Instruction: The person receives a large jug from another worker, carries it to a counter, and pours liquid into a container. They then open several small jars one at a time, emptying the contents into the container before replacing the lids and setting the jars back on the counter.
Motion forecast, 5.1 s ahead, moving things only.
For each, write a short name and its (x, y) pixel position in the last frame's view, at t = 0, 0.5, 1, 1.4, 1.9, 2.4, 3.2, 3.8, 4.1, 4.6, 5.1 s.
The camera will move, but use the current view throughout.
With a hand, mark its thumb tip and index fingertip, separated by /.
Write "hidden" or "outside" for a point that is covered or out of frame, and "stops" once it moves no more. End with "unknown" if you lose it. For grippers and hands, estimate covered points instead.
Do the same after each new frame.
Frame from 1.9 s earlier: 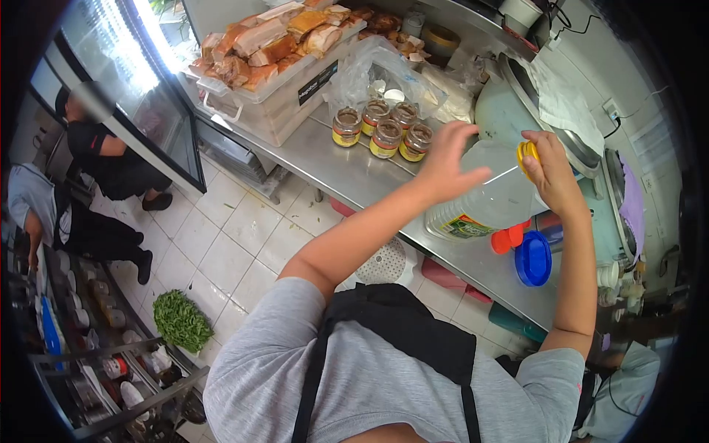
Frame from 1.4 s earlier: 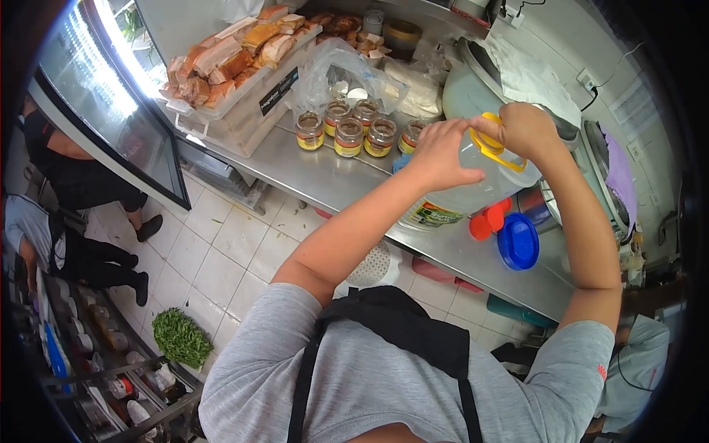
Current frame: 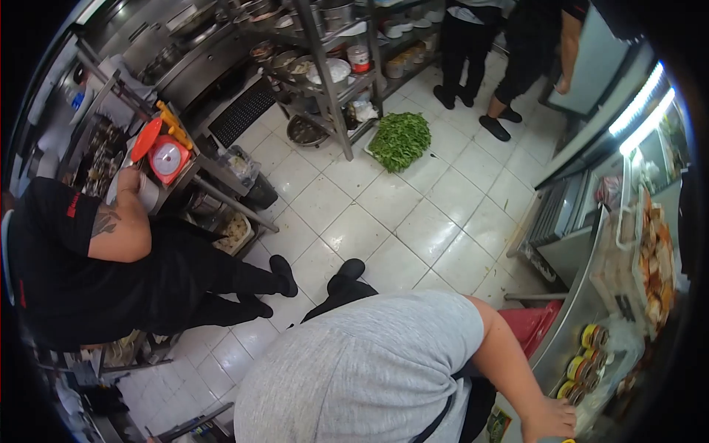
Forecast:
large clear plastic jug with yellow cap: hidden (393, 224) (289, 95) (278, 101) (258, 98) (271, 86) (268, 85) hidden hidden hidden hidden

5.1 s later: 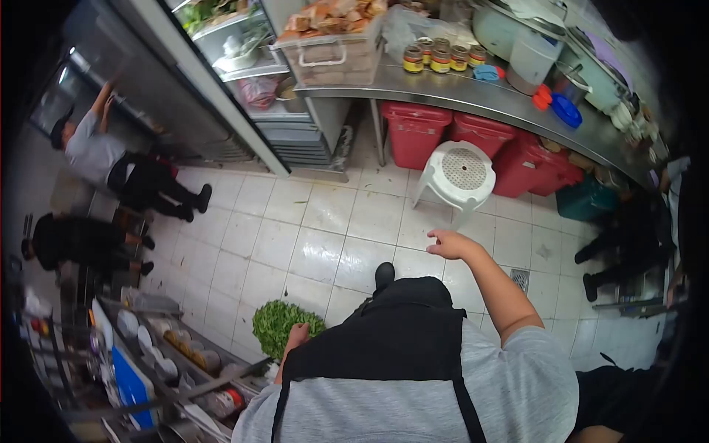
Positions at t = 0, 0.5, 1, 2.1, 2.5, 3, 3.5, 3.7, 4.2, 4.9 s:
small glass jar with yellow label: (413, 59) (413, 59) (413, 59) (448, 49) (479, 54) (487, 52) (497, 52) (498, 48) (498, 46) (498, 41)
red jar lid: (539, 103) (539, 103) (539, 103) (510, 62) (485, 45) (491, 51) (502, 48) (502, 44) (502, 39) (503, 34)
left hand: (309, 322)/(308, 328) (331, 205)/(323, 206) (409, 87)/(396, 78) (460, 56)/(443, 43) (485, 60)/(475, 43) (494, 56)/(488, 42) (504, 57)/(500, 45) (503, 54)/(500, 41) (498, 43)/(506, 41) (497, 37)/(507, 37)
right hand: (428, 251)/(430, 236) (467, 185)/(473, 178) (545, 109)/(551, 108) (513, 59)/(507, 50) (493, 47)/(476, 31) (492, 43)/(491, 40) (503, 49)/(506, 40) (504, 46)/(506, 39) (511, 37)/(497, 32) (510, 37)/(497, 27)

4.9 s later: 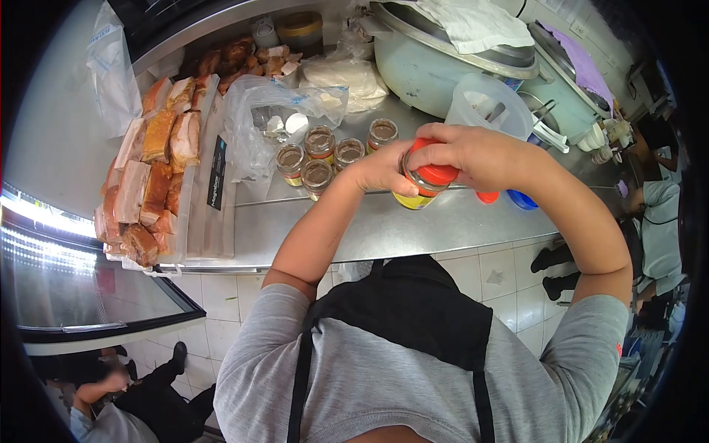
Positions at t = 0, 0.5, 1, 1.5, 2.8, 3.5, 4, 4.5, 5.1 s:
small glass jar with yellow label: (419, 182) (428, 168) (430, 164) (429, 160) (516, 90) (517, 77) (515, 77) (508, 86) (513, 78)
red jar lid: (433, 162) (442, 146) (445, 143) (437, 139) (541, 91) (541, 83) (541, 82) (534, 86) (537, 74)
translucent plastic pitcher: (487, 115) (487, 115) (487, 115) (487, 115) (477, 142) (470, 147) (472, 148) stops
left hand: (417, 194)/(442, 155) (435, 182)/(444, 144) (439, 177)/(445, 136) (438, 176)/(439, 134) (479, 136)/(475, 100) (469, 144)/(461, 128) stops
right hand: (451, 181)/(419, 167) (439, 153)/(434, 125) (439, 150)/(436, 126) (438, 160)/(429, 117) (545, 86)/(533, 76) (540, 78)/(519, 66) (543, 78)/(522, 66) (541, 83)/(519, 66) (535, 72)/(529, 69)

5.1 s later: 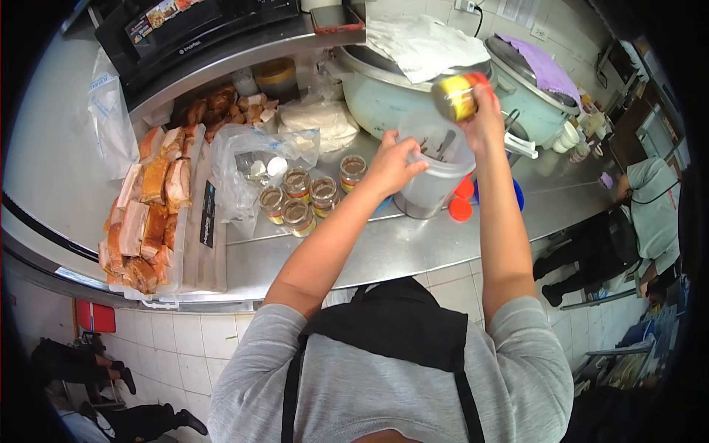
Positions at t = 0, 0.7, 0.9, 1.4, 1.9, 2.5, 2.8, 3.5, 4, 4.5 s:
small glass jar with yellow label: (456, 97) (440, 106) (457, 103) (468, 88) (453, 93) (457, 85) (470, 88) (443, 113) (444, 121) (457, 102)
red jar lid: (479, 87) (458, 90) (479, 94) (477, 90) (476, 85) hidden hidden (458, 95) (455, 104) hidden
left hand: (424, 167)/(415, 150) (408, 110)/(398, 106) (385, 109)/(376, 106) (377, 123)/(375, 119) (394, 126)/(385, 113) (376, 102)/(394, 115) (358, 108)/(376, 115) (364, 114)/(381, 119) (357, 113)/(374, 118) (358, 118)/(373, 123)
right hand: (477, 86)/(473, 84) (459, 92)/(466, 82) (485, 91)/(464, 83) (489, 85)/(467, 74) (452, 83)/(469, 78) (479, 80)/(462, 72) (495, 88)/(473, 76) (445, 104)/(463, 77) (444, 113)/(460, 88) (487, 92)/(466, 85)

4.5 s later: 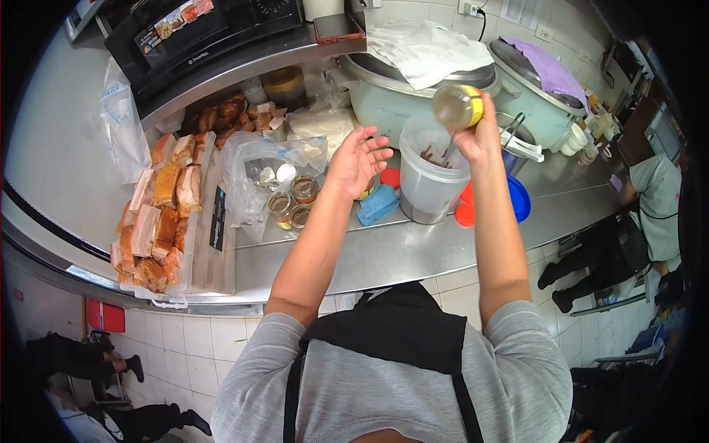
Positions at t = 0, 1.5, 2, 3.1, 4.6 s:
small glass jar with yellow label: (458, 107) (420, 130) (455, 100) (434, 119) (429, 110)
red jar lid: hidden (418, 107) (477, 87) (447, 102) (453, 112)
left hand: (359, 126)/(374, 130) (435, 153)/(410, 112) (385, 115)/(370, 99) (383, 119)/(375, 106) (406, 102)/(404, 105)
right hand: (487, 96)/(466, 90) (398, 108)/(429, 110) (460, 89)/(454, 84) (451, 99)/(443, 95) (457, 89)/(443, 97)

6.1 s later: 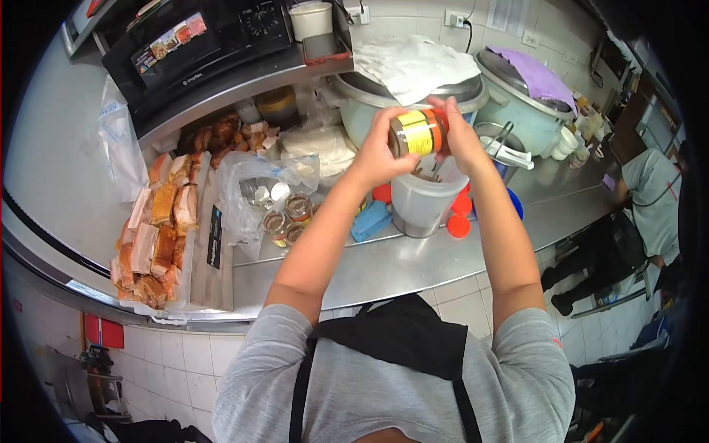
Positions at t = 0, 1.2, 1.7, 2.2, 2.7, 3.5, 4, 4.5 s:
small glass jar with yellow label: (413, 134) (399, 138) (398, 136) (410, 136) (409, 129) (419, 139) (423, 145) (418, 134)
red jar lid: (439, 130) (399, 123) (395, 120) (413, 125) (433, 88) (451, 111) (454, 124) (438, 131)
left hand: (411, 153)/(403, 112) (414, 156)/(397, 123) (414, 152)/(395, 118) (424, 151)/(403, 117) (423, 151)/(399, 113) (405, 142)/(426, 125) (408, 145)/(429, 131) (416, 156)/(419, 112)
right hand: (443, 102)/(428, 107) (389, 127)/(410, 107) (402, 139)/(389, 111) (400, 126)/(419, 117) (442, 110)/(417, 72) (455, 131)/(440, 95) (457, 143)/(447, 107) (438, 149)/(434, 111)

